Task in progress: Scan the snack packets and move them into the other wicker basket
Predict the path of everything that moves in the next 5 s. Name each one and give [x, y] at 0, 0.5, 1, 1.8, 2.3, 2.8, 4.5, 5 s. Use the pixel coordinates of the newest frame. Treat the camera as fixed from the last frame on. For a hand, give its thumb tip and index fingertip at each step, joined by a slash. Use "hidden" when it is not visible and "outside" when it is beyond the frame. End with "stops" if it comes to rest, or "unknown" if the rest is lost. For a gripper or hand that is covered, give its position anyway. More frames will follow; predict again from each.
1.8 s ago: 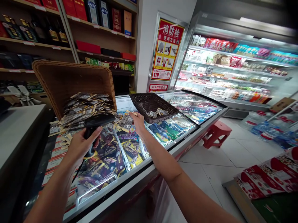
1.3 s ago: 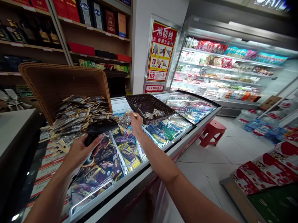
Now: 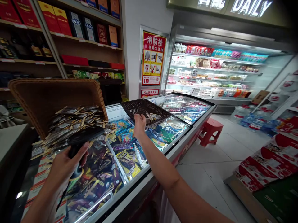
black handheld barcode scanner: [84, 138] [75, 137] [77, 137] [96, 140] hidden hidden [75, 137] [85, 138]
small gold-edged snack packet: hidden [108, 132] [108, 133] [123, 125] [121, 126] [137, 111] hidden hidden
small gold-edged snack packet: hidden hidden hidden hidden hidden hidden [111, 139] [119, 128]
left hand: [93, 144]/[86, 153] [88, 142]/[81, 150] [89, 142]/[83, 151] [99, 148]/[95, 159] unknown
right hand: [137, 114]/[139, 113] [108, 136]/[108, 132] [107, 139]/[108, 135] [128, 116]/[128, 118] [126, 118]/[127, 119] [141, 114]/[142, 112] [105, 149]/[114, 137] [122, 119]/[123, 122]

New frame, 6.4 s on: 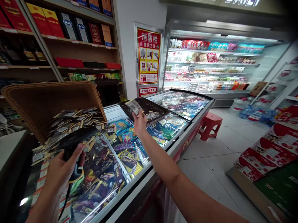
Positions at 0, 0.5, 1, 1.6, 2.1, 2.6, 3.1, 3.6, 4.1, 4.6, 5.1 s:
black handheld barcode scanner: [75, 139] [25, 148] [30, 147] [85, 140] [91, 141] [73, 140] [33, 147] [53, 142] [88, 140] [90, 140] [71, 139]
small gold-edged snack packet: hidden hidden [88, 131] [119, 124] [119, 124] [131, 112] hidden hidden hidden hidden hidden
small gold-edged snack packet: hidden hidden hidden hidden hidden hidden [83, 161] [102, 137] [120, 123] [119, 124] [124, 120]
left hand: [87, 145]/[81, 153] [41, 144]/[40, 155] [47, 144]/[49, 154] [91, 146]/[87, 156] [99, 149]/[92, 158] [85, 147]/[78, 153] [49, 144]/[48, 155] [69, 142]/[63, 152] [96, 147]/[90, 155] [98, 148]/[90, 158] [83, 146]/[76, 152]
right hand: [139, 109]/[140, 113] [104, 132]/[107, 133] [89, 127]/[91, 132] [127, 117]/[127, 121] [128, 117]/[129, 121] [134, 113]/[135, 116] [78, 172]/[83, 161] [96, 145]/[105, 132] [126, 116]/[127, 118] [127, 116]/[127, 118] [129, 114]/[131, 116]

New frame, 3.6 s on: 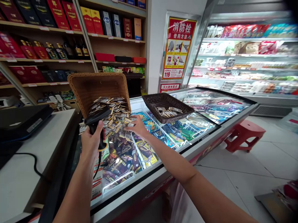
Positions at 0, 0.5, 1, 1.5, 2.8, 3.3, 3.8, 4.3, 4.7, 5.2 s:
black handheld barcode scanner: [96, 118] [119, 121] [121, 122] [106, 118] [86, 119] [120, 122] [121, 123] [111, 120] [78, 120] [81, 119]
small gold-edged snack packet: [127, 123] [143, 113] [142, 114] [146, 110] hidden hidden hidden hidden hidden hidden
small gold-edged snack packet: hidden hidden hidden hidden [134, 115] [145, 112] [144, 113] [154, 103] hidden hidden
left hand: [107, 120]/[101, 128] [125, 129]/[119, 135] [126, 129]/[119, 137] [115, 126]/[109, 129] [97, 120]/[94, 128] [127, 130]/[120, 136] [126, 130]/[120, 138] [117, 126]/[112, 132] [89, 119]/[87, 128] [92, 120]/[90, 128]
right hand: [122, 127]/[130, 119] [149, 107]/[149, 109] [150, 108]/[149, 109] [152, 106]/[153, 108] [141, 107]/[142, 112] [154, 106]/[153, 110] [153, 106]/[153, 111] [159, 105]/[159, 108] [140, 111]/[141, 112] [115, 125]/[112, 123]

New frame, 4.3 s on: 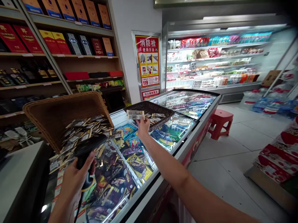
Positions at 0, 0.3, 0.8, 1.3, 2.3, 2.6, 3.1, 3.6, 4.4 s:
black handheld barcode scanner: [88, 147] [41, 161] [45, 158] [75, 148] [98, 147] [85, 148] [39, 161] [48, 157] [96, 146]
small gold-edged snack packet: hidden hidden [91, 147] [124, 130] [124, 128] [119, 131] [154, 117] stops
left hand: [97, 152]/[92, 160] [58, 154]/[56, 165] [61, 154]/[61, 164] [87, 152]/[85, 160] [106, 157]/[99, 166] [95, 155]/[90, 161] [55, 154]/[54, 166] [63, 152]/[63, 163] [102, 153]/[97, 164]
right hand: [141, 116]/[142, 119] [122, 127]/[125, 127] [98, 148]/[93, 148] [126, 122]/[129, 124] [128, 122]/[126, 122] [125, 126]/[124, 125] [107, 138]/[110, 139] unknown

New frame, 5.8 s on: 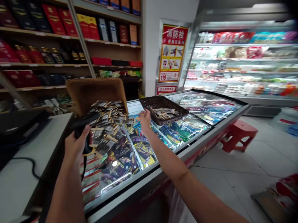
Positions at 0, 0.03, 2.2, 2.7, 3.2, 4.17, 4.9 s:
black handheld barcode scanner: [83, 123] [82, 123] [103, 124] [64, 127] [72, 125] [116, 127] [113, 126]
small gold-edged snack packet: hidden hidden hidden [118, 125] [118, 126] [136, 117] [137, 114]
left hand: [94, 126]/[89, 132] [92, 126]/[88, 132] [112, 128]/[106, 134] [74, 125]/[74, 134] [83, 123]/[82, 133] [123, 133]/[116, 141] [119, 132]/[113, 140]
right hand: [140, 112]/[142, 109] [134, 115]/[137, 114] [152, 108]/[154, 110] [116, 126]/[119, 126] [117, 125]/[123, 124] [142, 111]/[143, 115] [144, 109]/[144, 112]

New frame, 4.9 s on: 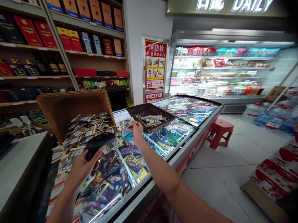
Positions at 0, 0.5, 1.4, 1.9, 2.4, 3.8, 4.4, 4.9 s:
black handheld barcode scanner: [99, 142] [70, 145] [84, 140] [91, 141] [106, 144] [76, 142] [74, 144] [76, 145]
left hand: [105, 149]/[98, 159] [82, 144]/[77, 153] [93, 144]/[88, 151] [99, 145]/[94, 153] [111, 151]/[105, 159] [86, 143]/[81, 153] [84, 145]/[82, 154] [87, 145]/[83, 153]
right hand: [133, 120]/[133, 123] [125, 126]/[125, 126] [126, 126]/[130, 128] [128, 125]/[130, 127] [132, 124]/[133, 125] [138, 118]/[140, 117] [115, 139]/[118, 139] [117, 136]/[120, 132]

